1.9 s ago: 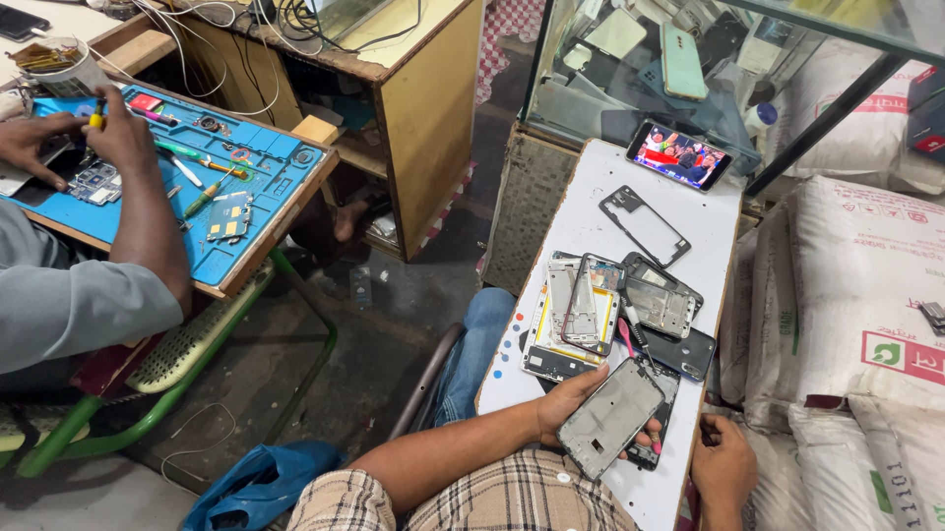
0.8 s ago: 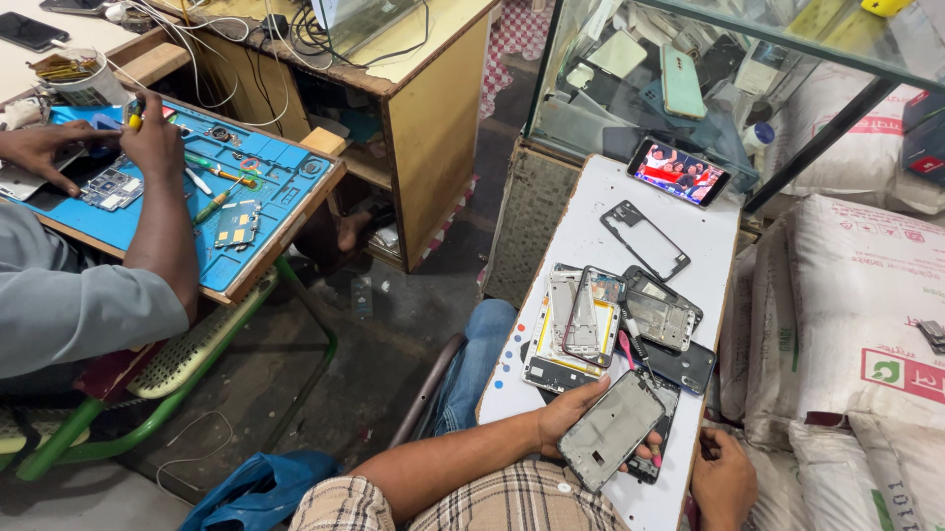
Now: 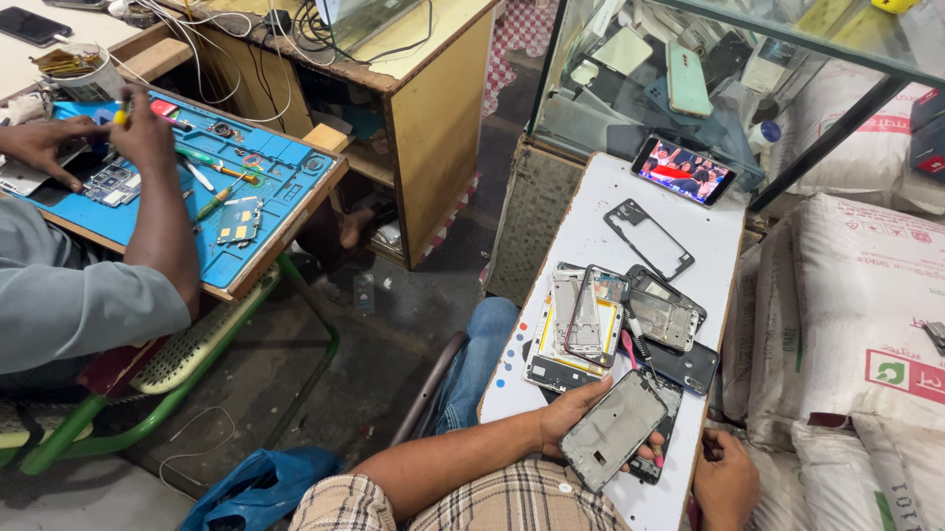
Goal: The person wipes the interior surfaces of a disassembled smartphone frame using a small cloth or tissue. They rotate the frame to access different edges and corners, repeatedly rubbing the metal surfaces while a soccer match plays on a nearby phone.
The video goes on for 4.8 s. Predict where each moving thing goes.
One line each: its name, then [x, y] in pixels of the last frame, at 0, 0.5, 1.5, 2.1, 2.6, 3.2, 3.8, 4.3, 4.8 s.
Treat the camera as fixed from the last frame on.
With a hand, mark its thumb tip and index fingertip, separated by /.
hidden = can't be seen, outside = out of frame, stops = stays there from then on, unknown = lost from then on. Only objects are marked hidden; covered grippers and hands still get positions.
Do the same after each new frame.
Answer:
right hand: [692, 438]/[705, 433] [691, 439]/[705, 434] [682, 441]/[699, 429] [678, 439]/[701, 427] [677, 438]/[702, 424] [679, 440]/[698, 429] [682, 442]/[698, 429] [708, 434]/[713, 429] [667, 429]/[667, 419]

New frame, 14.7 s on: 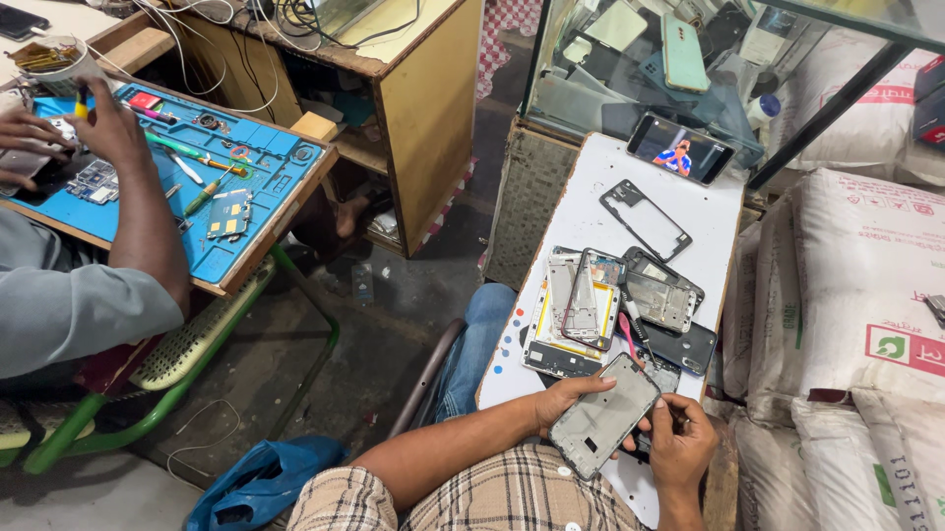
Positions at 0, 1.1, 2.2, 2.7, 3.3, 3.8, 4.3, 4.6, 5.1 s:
left hand: [611, 377]/[644, 403] [603, 360]/[639, 372] [601, 356]/[642, 404] [604, 358]/[643, 407] [601, 357]/[642, 405] [597, 354]/[644, 395] [597, 357]/[637, 383] [593, 355]/[637, 392] [599, 359]/[636, 395]
right hand: [660, 401]/[660, 398] [660, 401]/[661, 398] [662, 403]/[663, 399] [662, 403]/[663, 399] [660, 403]/[662, 399] [664, 406]/[662, 399] [631, 409]/[629, 391] [599, 419]/[598, 406] [605, 418]/[606, 410]

